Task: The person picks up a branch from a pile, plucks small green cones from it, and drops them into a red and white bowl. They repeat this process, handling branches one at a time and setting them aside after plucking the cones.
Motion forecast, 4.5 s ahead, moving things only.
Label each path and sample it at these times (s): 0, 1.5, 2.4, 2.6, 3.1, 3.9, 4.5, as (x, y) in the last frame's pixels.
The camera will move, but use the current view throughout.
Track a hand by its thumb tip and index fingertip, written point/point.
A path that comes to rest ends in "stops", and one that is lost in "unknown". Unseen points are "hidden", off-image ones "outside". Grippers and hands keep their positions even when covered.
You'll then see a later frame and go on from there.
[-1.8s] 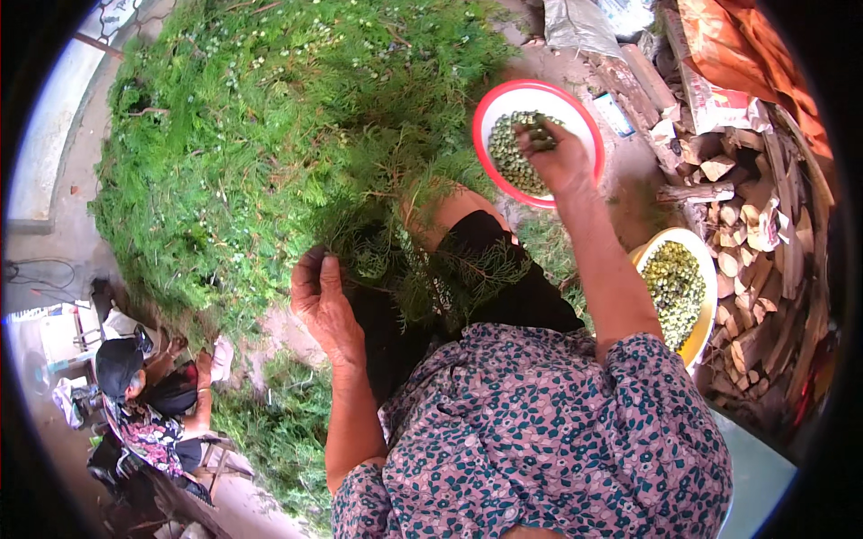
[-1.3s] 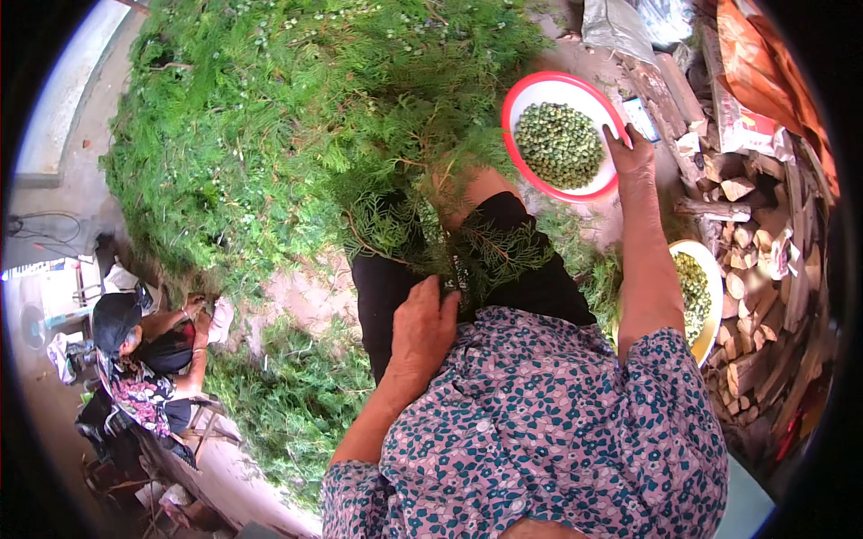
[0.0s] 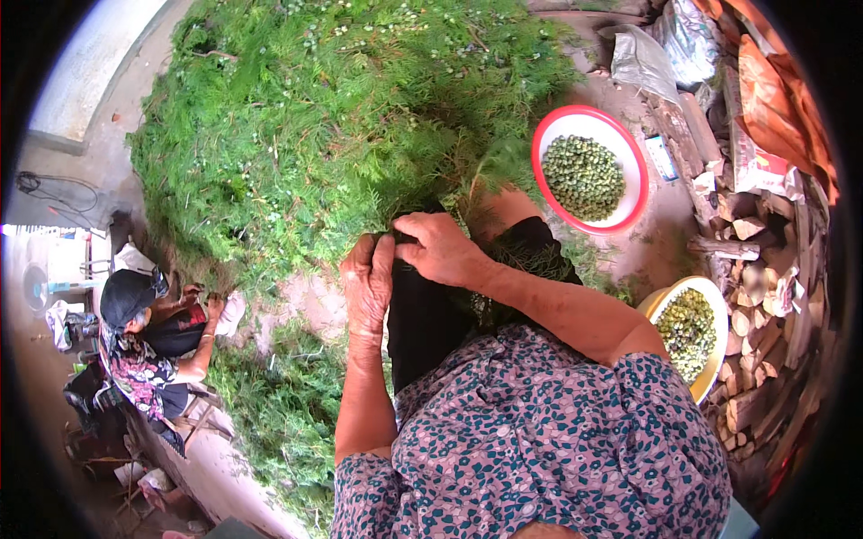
feathery cypress branch with forked stem: (438, 202) (466, 236) (392, 190) (325, 169) (283, 182) (309, 341) hidden
left hand: (390, 238)/(384, 252) (478, 310)/(469, 290) (436, 242)/(400, 224) (368, 225)/(330, 215) (293, 268)/(306, 258) (313, 367)/(318, 367) (316, 490)/(320, 490)
right hand: (398, 247)/(404, 231) (615, 159)/(603, 156) (554, 146)/(545, 147) (530, 150)/(520, 147) (481, 174)/(469, 171) (464, 174)/(453, 171) (469, 163)/(458, 163)

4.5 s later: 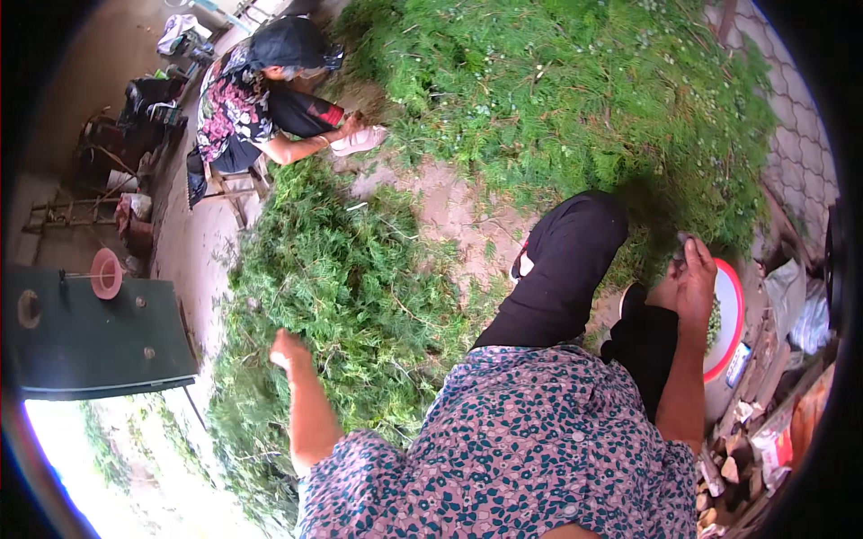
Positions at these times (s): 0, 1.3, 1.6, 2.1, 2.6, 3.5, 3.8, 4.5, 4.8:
small bright green cypress sprig: hidden hidden hidden hidden hidden (582, 6) (564, 8) stops
left hand: (274, 346)/(277, 349) outside (638, 182)/(611, 237) (638, 155)/(635, 163) (622, 116)/(623, 123) (572, 90)/(575, 94) (575, 90)/(578, 93) (585, 99)/(586, 101) (600, 107)/(601, 110)
right hand: (681, 234)/(671, 226) (649, 240)/(642, 233) (649, 240)/(641, 235) (621, 151)/(617, 155) (589, 75)/(588, 72) (560, 22)/(567, 23) (624, 66)/(624, 62) (673, 95)/(671, 94) (702, 99)/(700, 96)

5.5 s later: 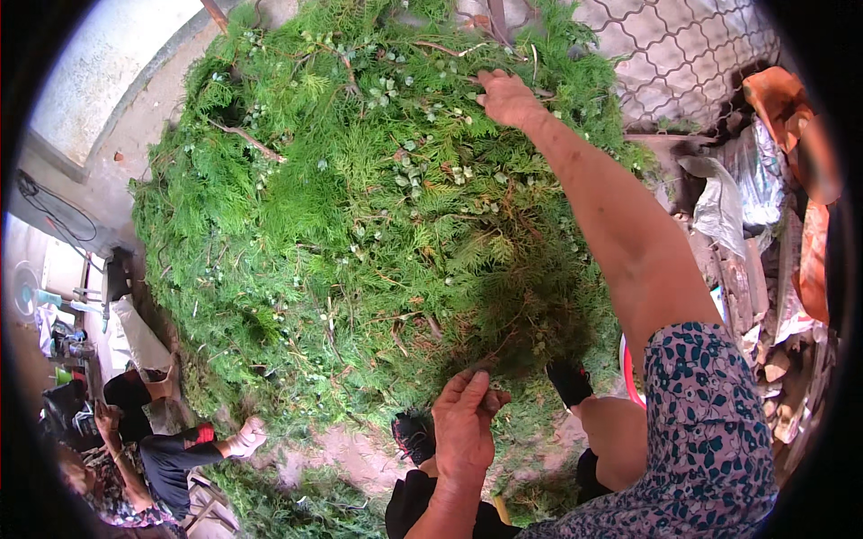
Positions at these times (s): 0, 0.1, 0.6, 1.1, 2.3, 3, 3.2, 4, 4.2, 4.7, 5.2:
thick-stemmed cypress branch with cones: (445, 86) (445, 90) (427, 144) (451, 211) stops
long thin cypress branch with pale cones: hidden hidden hidden hidden (417, 95) (421, 277) (447, 292) (440, 380) (430, 387) (433, 382) (456, 383)
left hand: (480, 375)/(481, 371) (479, 374)/(482, 369) (480, 379)/(485, 372) (470, 373)/(473, 366) (448, 371)/(451, 360) (468, 386)/(466, 364) (497, 396)/(497, 376) (423, 418)/(427, 380) (424, 410)/(412, 375) (432, 402)/(411, 374) (459, 412)/(447, 385)
right hand: (482, 95)/(482, 79) (475, 103)/(477, 90) (502, 197)/(509, 189) (500, 263)/(507, 199) (463, 233)/(455, 240) (497, 414)/(495, 402) (519, 341)/(500, 339) (467, 423)/(458, 397) (462, 434)/(449, 404) (494, 402)/(475, 384) (495, 385)/(490, 349)

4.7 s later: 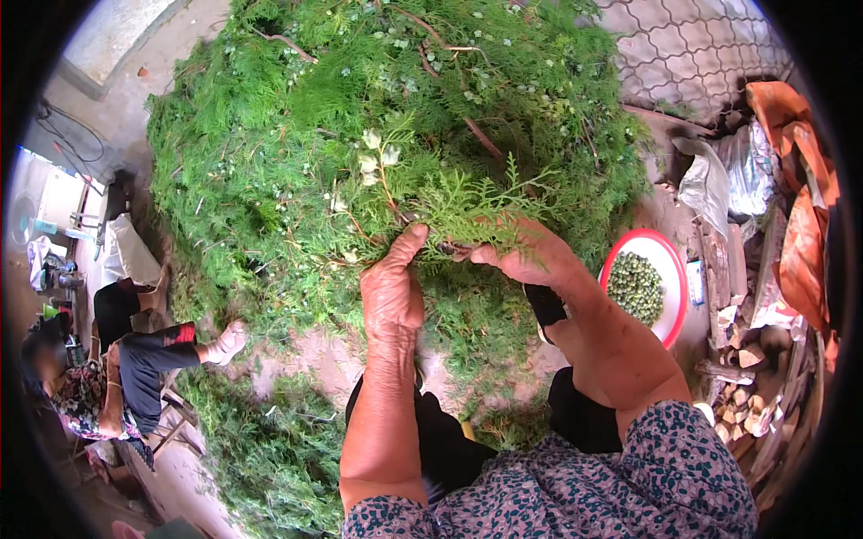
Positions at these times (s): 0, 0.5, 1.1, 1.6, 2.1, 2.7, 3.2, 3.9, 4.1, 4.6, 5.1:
long thin cypress branch with pale cones: (425, 220) (445, 228) (436, 237) (442, 235) (443, 252) (450, 257) (449, 257) (443, 251) (447, 254) (449, 252) (437, 252)
left hand: (423, 230)/(406, 212) (446, 241)/(437, 222) (434, 246)/(424, 232) (448, 246)/(431, 221) (422, 226)/(426, 230) (449, 237)/(432, 222) (456, 240)/(432, 214) (417, 229)/(403, 216) (430, 233)/(413, 219) (442, 233)/(419, 220) (416, 229)/(398, 219)
right hand: (477, 253)/(461, 231) (479, 248)/(477, 211) (488, 210)/(471, 186) (490, 193)/(476, 183) (474, 228)/(471, 221) (462, 246)/(463, 208) (472, 222)/(469, 219) (483, 208)/(473, 198) (471, 215)/(466, 212) (479, 202)/(479, 199) (459, 226)/(458, 220)

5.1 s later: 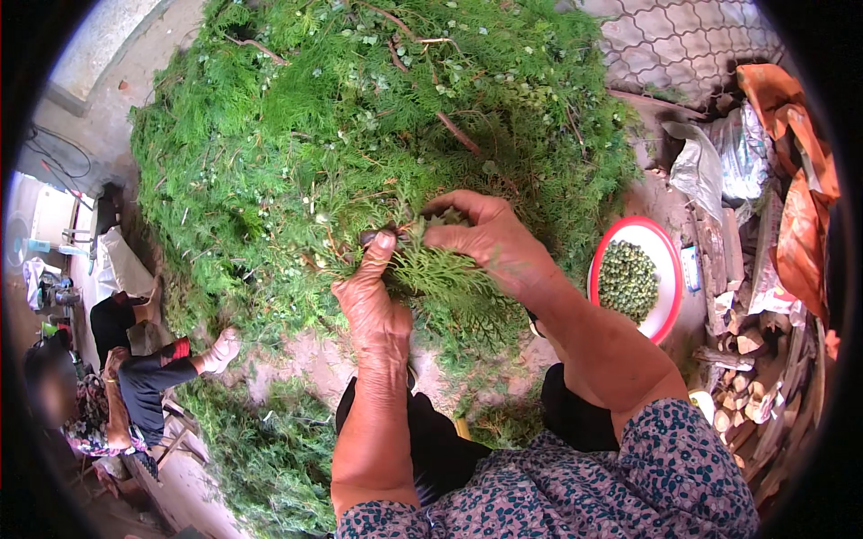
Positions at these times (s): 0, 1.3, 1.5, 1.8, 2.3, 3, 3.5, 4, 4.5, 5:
long thin cypress branch with pale cones: (411, 256) (417, 252) (424, 261) (420, 268) (433, 268) (415, 273) (416, 286) (405, 324) (372, 384) (410, 301)
handful of small green cones: (442, 222) (466, 211) (459, 214) (447, 221) (475, 212) (447, 225) (460, 249) (634, 218) hidden hidden
left hand: (388, 233)/(371, 223) (409, 238)/(394, 230) (417, 232)/(404, 222) (428, 238)/(412, 227) (443, 243)/(421, 230) (409, 237)/(399, 228) (402, 244)/(394, 254) (341, 278)/(358, 293) (301, 341)/(319, 373) (358, 245)/(363, 265)
right hand: (432, 229)/(432, 222) (467, 179)/(457, 188) (448, 200)/(446, 203) (440, 210)/(437, 215) (471, 182)/(458, 179) (430, 237)/(426, 223) (453, 232)/(444, 230) (638, 193)/(632, 192) (688, 247)/(692, 236) (642, 232)/(640, 223)

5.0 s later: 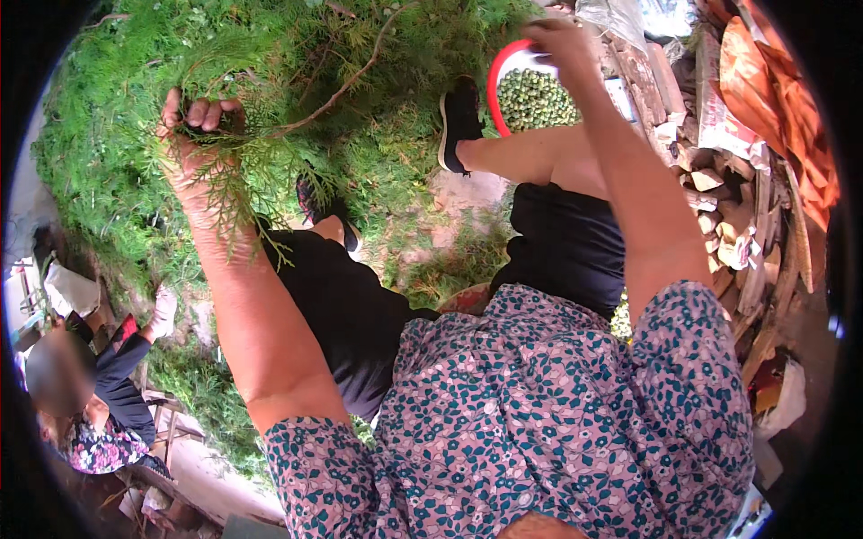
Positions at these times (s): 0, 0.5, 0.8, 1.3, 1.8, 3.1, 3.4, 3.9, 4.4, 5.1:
long thin cypress branch with pale cones: (236, 135) (142, 246) (143, 266) (143, 279) (151, 276) (212, 172) (290, 114) (456, 107) (465, 187) (439, 231)
handful of small green cones: hidden hidden hidden hidden hidden (447, 121) (547, 91) hidden hidden hidden
left hand: (169, 99)/(176, 115) (88, 208)/(92, 232) (84, 220)/(91, 245) (81, 254)/(89, 249) (85, 238)/(87, 258) (149, 129)/(160, 136) (252, 76)/(254, 85) (456, 105)/(437, 92) (473, 184)/(454, 156) (436, 217)/(432, 204)
right hand: (526, 29)/(526, 25) (440, 191)/(437, 183) (428, 202)/(425, 191) (439, 174)/(439, 172) (413, 181)/(416, 181) (451, 109)/(446, 105) (548, 84)/(546, 86) (556, 83)/(541, 64) (536, 160)/(538, 138) (455, 214)/(447, 188)

